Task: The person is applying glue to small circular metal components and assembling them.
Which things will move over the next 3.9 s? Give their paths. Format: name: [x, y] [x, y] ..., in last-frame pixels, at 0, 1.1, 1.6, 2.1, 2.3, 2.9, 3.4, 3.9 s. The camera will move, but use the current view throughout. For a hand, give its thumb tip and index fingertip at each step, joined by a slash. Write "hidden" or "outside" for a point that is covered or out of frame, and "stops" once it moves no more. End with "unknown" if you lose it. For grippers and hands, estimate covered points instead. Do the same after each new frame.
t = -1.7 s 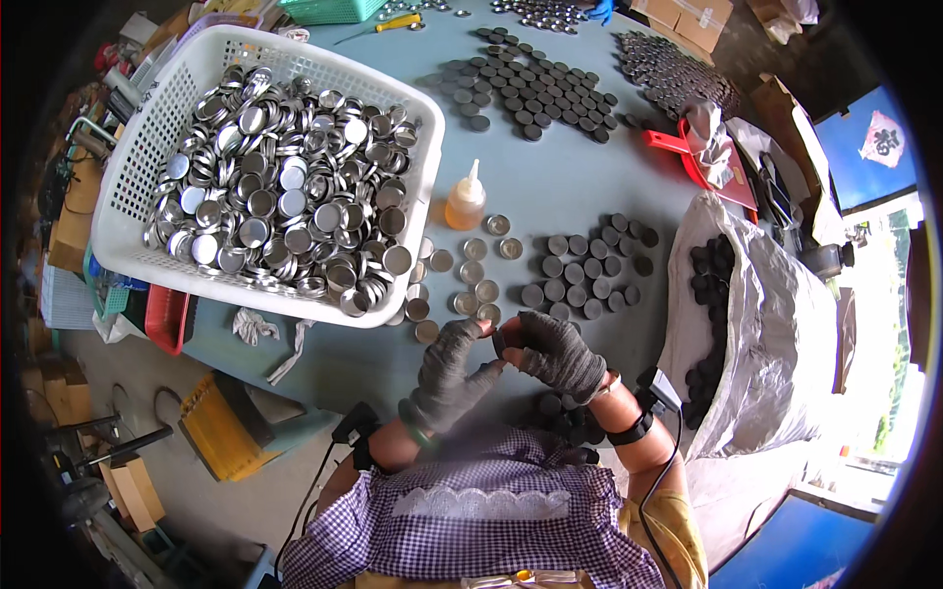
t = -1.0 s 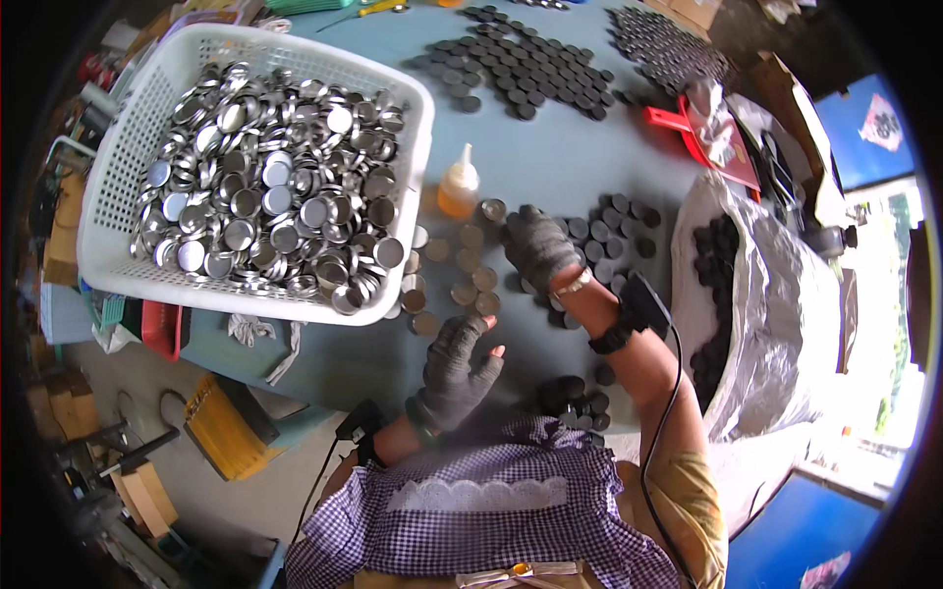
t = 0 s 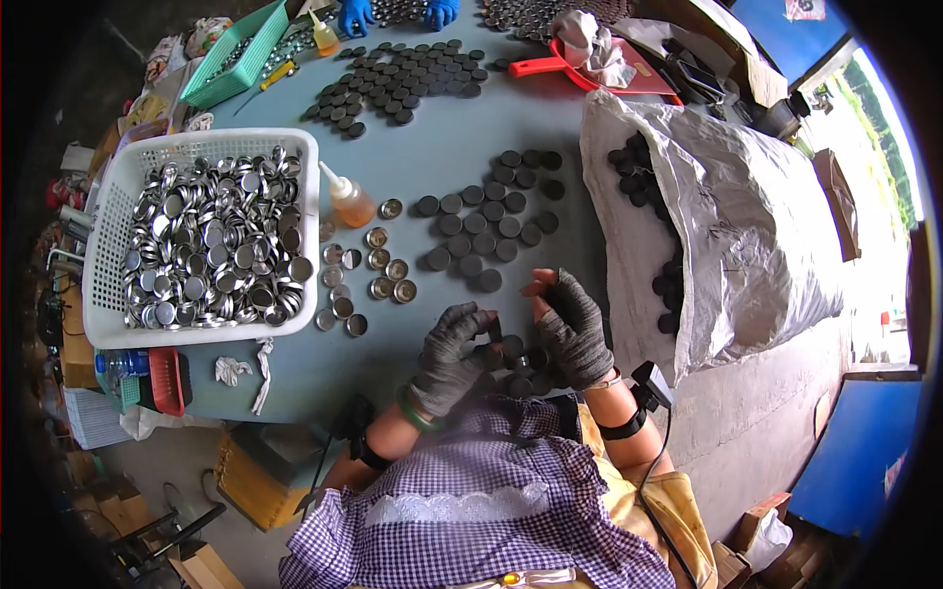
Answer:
black round disc: [494, 327] [413, 249] [404, 201] [406, 209] stops
black round disc: hidden hidden hidden hidden hidden [436, 333] [405, 314] hidden
left hand: [491, 351]/[492, 320] [415, 315]/[382, 279] [430, 338]/[414, 315] [495, 373]/[496, 342] [498, 366]/[501, 336] [449, 351]/[432, 322] [420, 338]/[400, 312] [437, 350]/[428, 326]
right hand: [535, 306]/[536, 272] [418, 259]/[416, 241] [405, 211]/[405, 207] [440, 246]/[434, 212] [485, 286]/[484, 255] [472, 328]/[464, 313] [421, 322]/[419, 303] [444, 285]/[436, 267]

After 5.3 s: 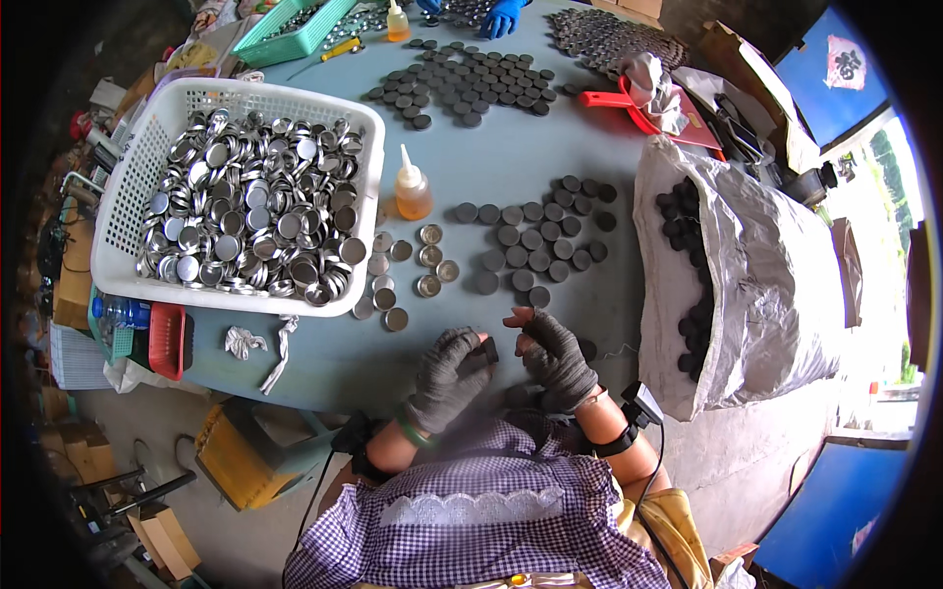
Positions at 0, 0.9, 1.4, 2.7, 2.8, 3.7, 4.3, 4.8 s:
black round disc: [488, 350] [456, 273] [469, 253] stops
black round disc: hidden hidden hidden [476, 344] [475, 342] [469, 310] [466, 289] [466, 289]
left hand: [486, 370]/[484, 337] [447, 343]/[430, 314] [488, 390]/[493, 367] [472, 361]/[461, 328] [470, 359]/[460, 326] [474, 367]/[469, 340] [547, 371]/[560, 342] [510, 357]/[499, 315]
right hand: [519, 341]/[515, 312] [456, 285]/[460, 269] [482, 265]/[479, 241] [499, 343]/[494, 320] [498, 345]/[495, 321] [465, 285]/[459, 270] [569, 321]/[574, 303] [525, 334]/[514, 325]

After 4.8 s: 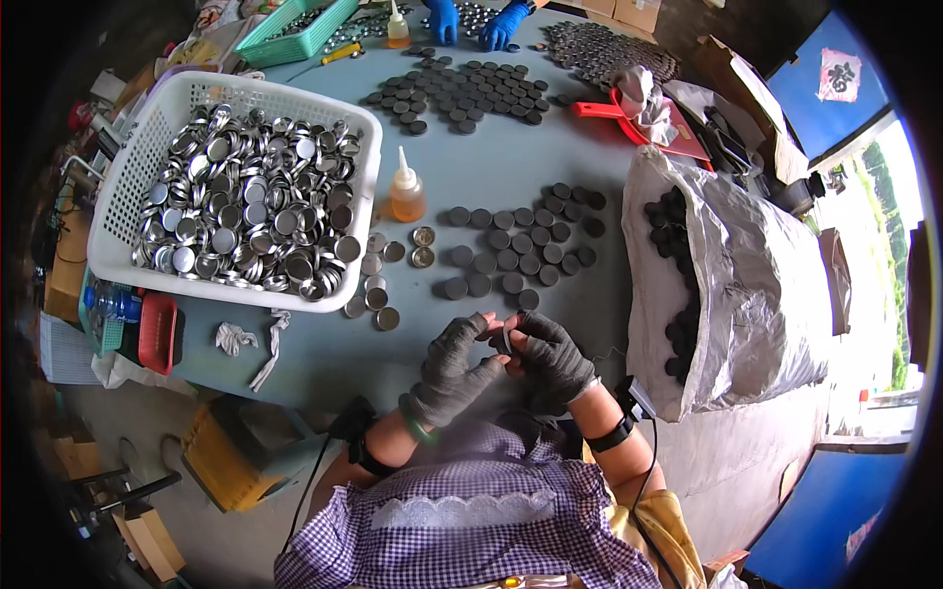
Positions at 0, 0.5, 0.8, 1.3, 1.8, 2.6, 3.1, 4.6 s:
black round disc: [500, 340] [469, 328] [450, 291] [449, 283] [447, 275] stops
black round disc: hidden hidden hidden hidden hidden [502, 356] [488, 352] [428, 243]
left hand: [501, 357]/[490, 315] [467, 345]/[449, 299] [448, 329]/[419, 286] [447, 345]/[434, 315] [533, 386]/[546, 365] [500, 366]/[499, 337] [486, 369]/[485, 336] [445, 344]/[440, 326]
right hand: [516, 335]/[505, 326] [491, 330]/[488, 310] [450, 304]/[450, 284] [446, 280]/[443, 266] [540, 314]/[543, 289] [511, 365]/[514, 351] [516, 345]/[513, 319] [506, 225]/[508, 217]

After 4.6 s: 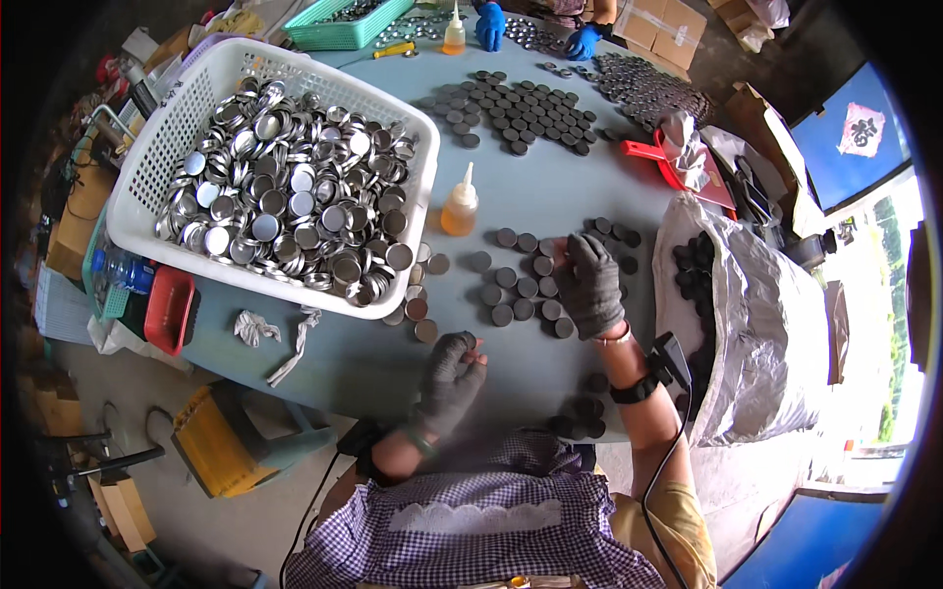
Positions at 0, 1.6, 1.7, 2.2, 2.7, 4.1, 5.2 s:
glue squeeze bottle: [460, 208] [460, 208] [460, 208] [460, 208] [460, 208] [485, 178] hidden
batch of black discs: [547, 274] [582, 239] [576, 228] [559, 159] [564, 160] hidden hidden
left hand: [480, 361]/[477, 343] [564, 287]/[542, 218] [564, 270]/[539, 205] [563, 200]/[530, 157] [582, 247]/[557, 202] [432, 356]/[424, 339] [420, 285]/[369, 266]
right hand: [558, 254]/[561, 247] [583, 282]/[620, 242] [582, 268]/[618, 227] [571, 196]/[602, 156] [584, 193]/[606, 171] [481, 178]/[485, 172] [337, 230]/[320, 189]

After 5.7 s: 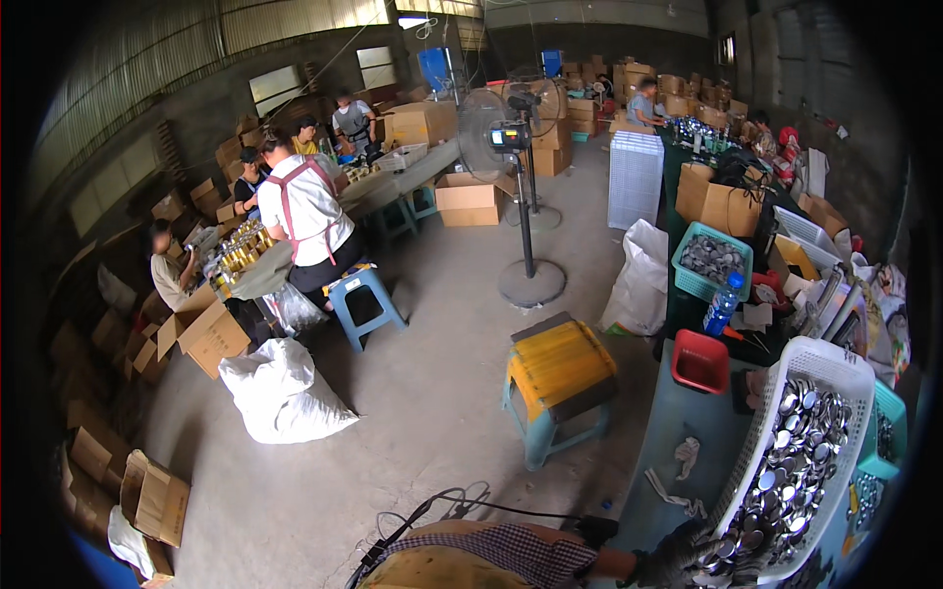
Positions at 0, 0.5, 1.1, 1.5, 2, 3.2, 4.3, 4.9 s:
handful of silver metal caps: hidden [719, 545] [719, 548] [712, 554] [686, 584] outside outside outside
left hand: [700, 574]/[724, 540] [702, 565]/[724, 543] [705, 570]/[725, 555] [702, 582]/[722, 568] outside outside outside outside
right hand: [742, 527]/[770, 506] [755, 527]/[756, 514] [750, 534]/[753, 529] [746, 546]/[747, 540] outside/[724, 577] outside outside outside

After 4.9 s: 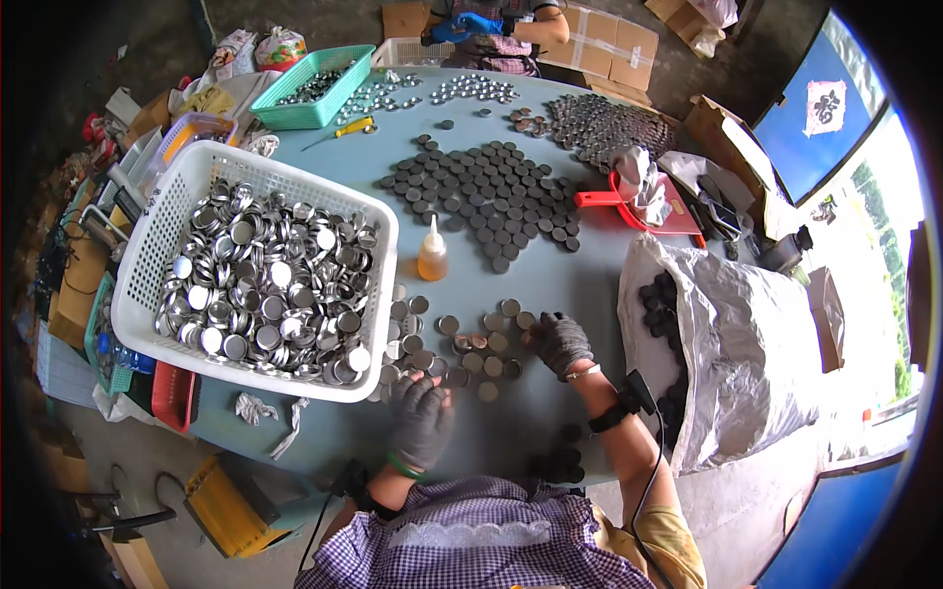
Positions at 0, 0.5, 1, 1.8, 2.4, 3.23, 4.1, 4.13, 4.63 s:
left hand: [446, 401]/[444, 393] [445, 395]/[442, 387] [421, 417]/[410, 407] [421, 420]/[408, 409] [422, 416]/[405, 405] [413, 431]/[406, 419] stops
right hand: [532, 336]/[543, 325] [515, 347]/[518, 323] [466, 322]/[459, 299] [432, 321]/[426, 305] [441, 316]/[437, 303] [488, 331]/[477, 319] [486, 325]/[485, 313] [481, 335]/[479, 320] [474, 327]/[471, 310]

